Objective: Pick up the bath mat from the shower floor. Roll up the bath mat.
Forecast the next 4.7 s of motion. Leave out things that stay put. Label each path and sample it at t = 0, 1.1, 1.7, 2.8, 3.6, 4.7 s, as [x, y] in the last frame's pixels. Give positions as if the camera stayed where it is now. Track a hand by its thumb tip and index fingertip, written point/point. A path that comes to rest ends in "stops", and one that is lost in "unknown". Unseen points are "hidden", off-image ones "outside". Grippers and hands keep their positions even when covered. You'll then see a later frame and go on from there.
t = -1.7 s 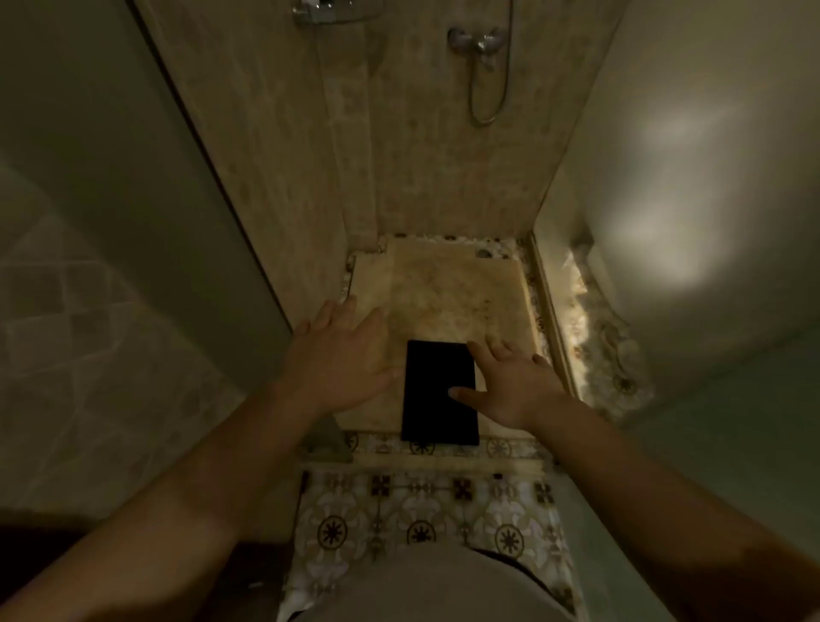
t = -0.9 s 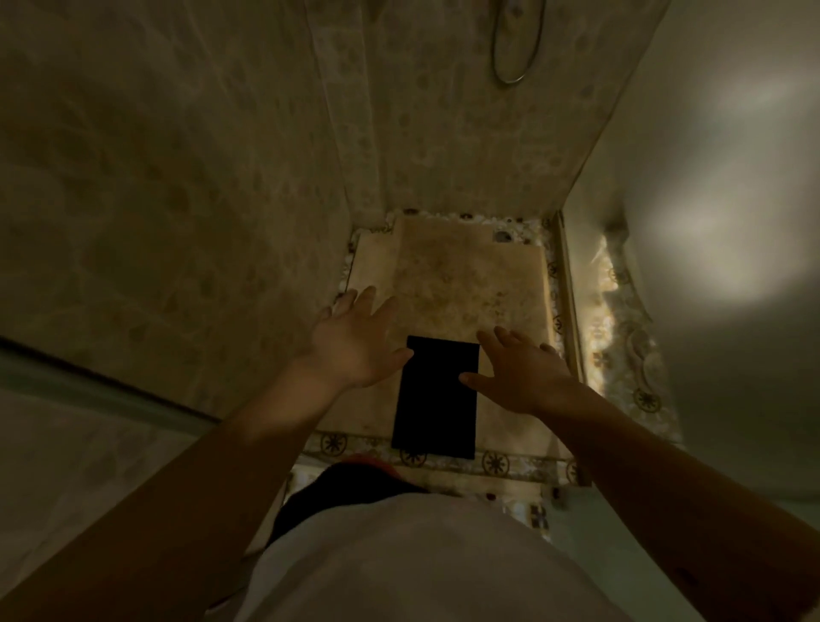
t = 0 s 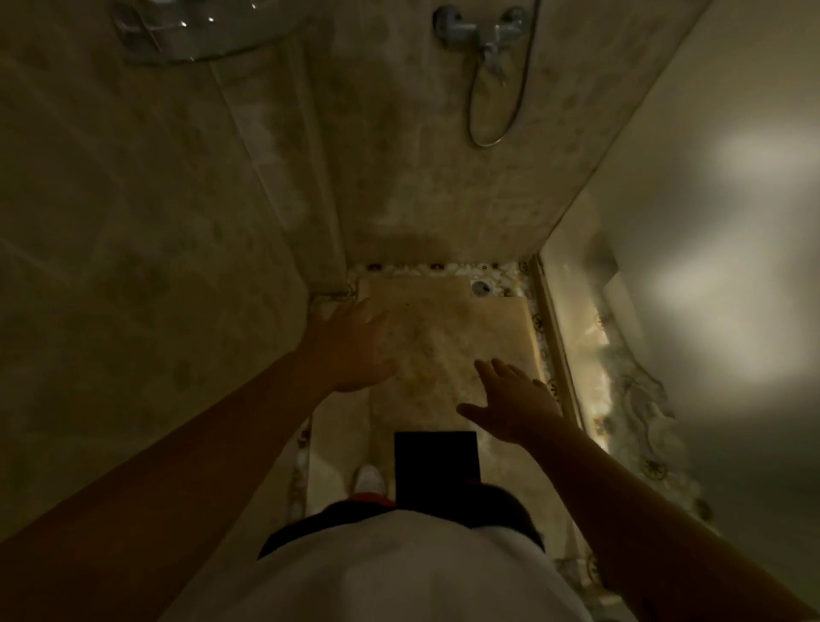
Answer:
black rubber bath mat: [437, 477] [437, 477] [437, 477] [437, 477] [437, 477] [441, 495]
left hand: [402, 358]/[390, 305] [508, 137]/[516, 118] [596, 191]/[638, 200] [539, 331]/[547, 376] [500, 407]/[510, 437] [457, 435]/[452, 444]
right hand: [456, 404]/[478, 355] [505, 179]/[531, 168] [562, 209]/[593, 240] [482, 324]/[467, 368] [447, 394]/[435, 419] [416, 436]/[423, 445]

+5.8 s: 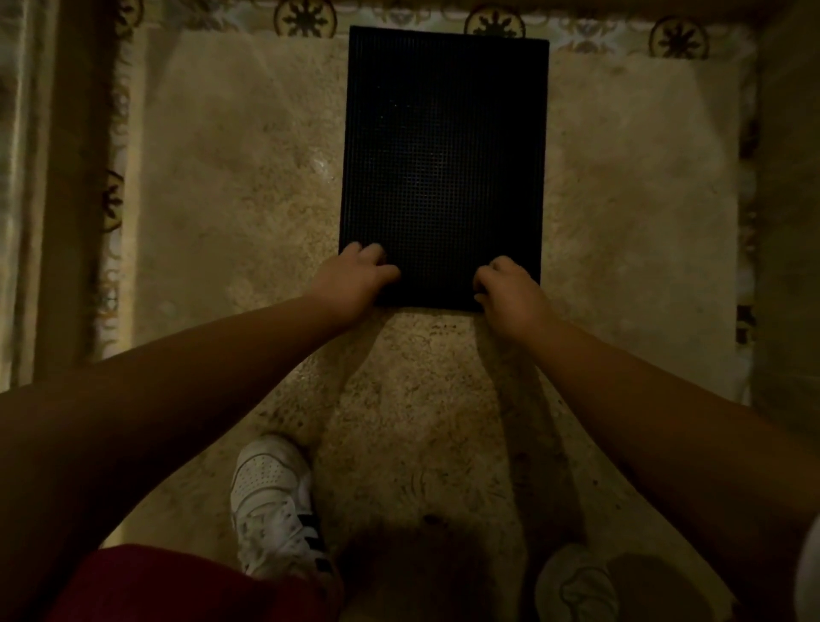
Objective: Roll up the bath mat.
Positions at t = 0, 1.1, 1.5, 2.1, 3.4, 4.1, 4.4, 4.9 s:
black rubber bath mat: [443, 169] [444, 172] [441, 184] stops
left hand: [376, 287]/[396, 273] [373, 295]/[383, 288] [372, 300]/[387, 286] [368, 299]/[380, 285] [368, 281]/[379, 273] [375, 279]/[385, 266] [375, 293]/[401, 259] [371, 278]/[397, 244]
right hand: [480, 294]/[479, 289] [500, 312]/[476, 288] [485, 312]/[467, 290] [484, 301]/[474, 285] [485, 297]/[489, 284] [484, 292]/[490, 281] [485, 291]/[490, 285] [506, 307]/[492, 268]

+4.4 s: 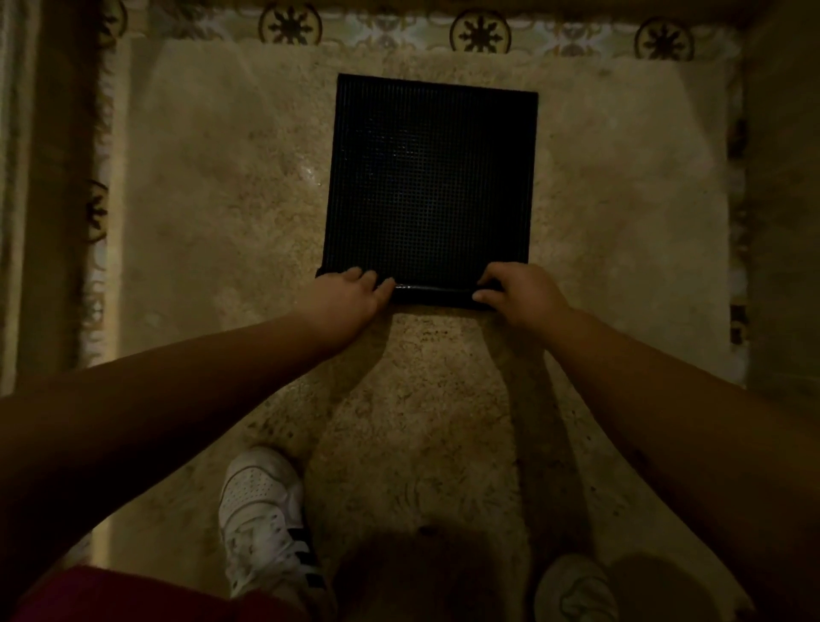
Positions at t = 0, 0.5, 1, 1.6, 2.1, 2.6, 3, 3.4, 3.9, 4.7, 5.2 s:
black rubber bath mat: [430, 195] [429, 189] [430, 186] [415, 221] [417, 219] [417, 214] [423, 217] [411, 247] [409, 249] [410, 241] [416, 239]
left hand: [364, 300]/[391, 265] [361, 285]/[387, 250] [358, 278]/[376, 255] [361, 317]/[372, 298] [365, 302]/[369, 292] [355, 294]/[368, 271] [361, 291]/[368, 271] [362, 311]/[367, 287] [358, 332]/[367, 303] [354, 296]/[363, 277] [359, 293]/[363, 268]
right hand: [476, 296]/[481, 290] [498, 312]/[483, 272] [499, 298]/[483, 275] [492, 310]/[484, 300] [477, 314]/[476, 285] [471, 297]/[473, 271] [462, 306]/[468, 276] [465, 318]/[465, 287] [463, 316]/[462, 285] [464, 311]/[469, 282] [458, 309]/[467, 283]

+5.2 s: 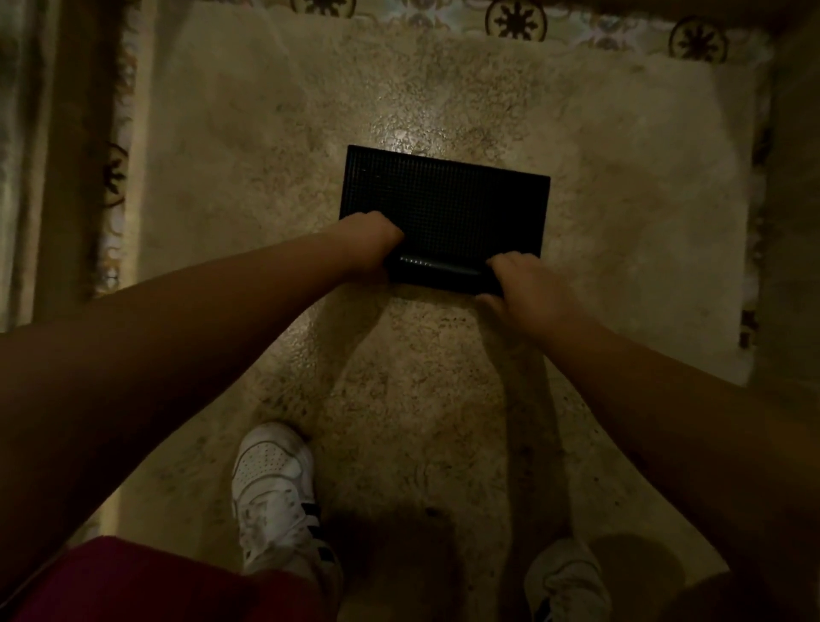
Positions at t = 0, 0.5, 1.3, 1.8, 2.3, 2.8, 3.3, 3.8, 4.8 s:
black rubber bath mat: [443, 224] [446, 219] [448, 215] [444, 213] [437, 254] [436, 249] [444, 240] [451, 226] [450, 202]
left hand: [383, 275]/[387, 251] [381, 252]/[389, 235] [383, 242]/[394, 221] [387, 231]/[396, 217] [378, 272]/[389, 250] [385, 274]/[396, 233] [392, 246]/[403, 216] [378, 229]/[394, 193] [364, 206]/[372, 159]
right hand: [480, 297]/[490, 272] [484, 275]/[490, 246] [501, 266]/[487, 222] [492, 269]/[488, 229] [480, 297]/[474, 249] [489, 289]/[491, 240] [490, 279]/[503, 233] [500, 251]/[514, 214] [533, 237]/[534, 190]

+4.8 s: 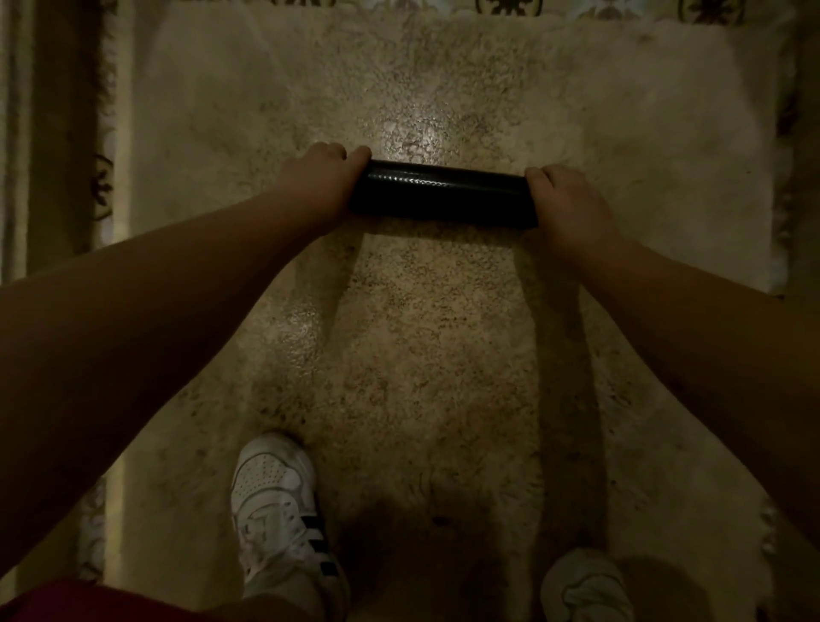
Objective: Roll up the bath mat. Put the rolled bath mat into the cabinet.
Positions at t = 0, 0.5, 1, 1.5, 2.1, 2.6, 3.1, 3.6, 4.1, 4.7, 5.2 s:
black rubber bath mat: [443, 195] [427, 226] [421, 111] hidden hidden hidden hidden hidden hidden hidden hidden
left hand: [353, 204]/[359, 155] [325, 253]/[329, 198] [229, 110]/[209, 34] unknown
right hand: [535, 228]/[533, 177] [518, 243]/[523, 184] [599, 131]/[606, 48] unknown

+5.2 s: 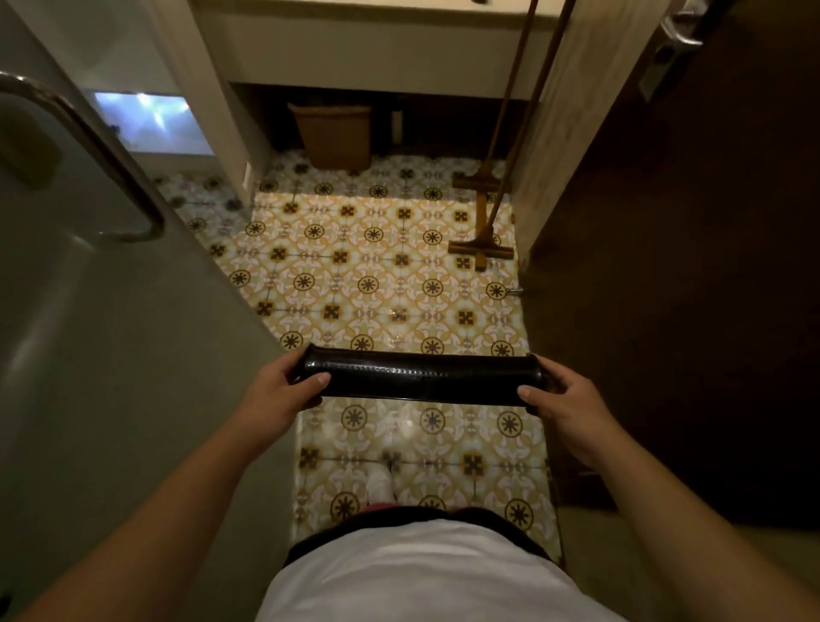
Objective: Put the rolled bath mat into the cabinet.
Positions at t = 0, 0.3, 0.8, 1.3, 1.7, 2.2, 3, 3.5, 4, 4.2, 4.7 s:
black rubber bath mat: [420, 377] [393, 319] [400, 223] [361, 162] [289, 124] [214, 101] [88, 80] [20, 65] [11, 34] [25, 29] [53, 33]
left hand: [324, 375]/[322, 349] [302, 318]/[302, 291] [329, 231]/[331, 219] [305, 176]/[303, 166] [236, 144]/[234, 137] [171, 128]/[166, 125] [42, 105]/[40, 106] outside outside outside [3, 24]/[12, 29]
right hand: [517, 391]/[527, 355] [476, 328]/[487, 301] [465, 219]/[461, 200] [414, 145]/[409, 139] [338, 107]/[325, 97] [249, 77]/[236, 73] [125, 58]/[114, 51] [66, 47]/[71, 52] [55, 25]/[65, 27] [69, 24]/[85, 27] [83, 34]/[103, 38]

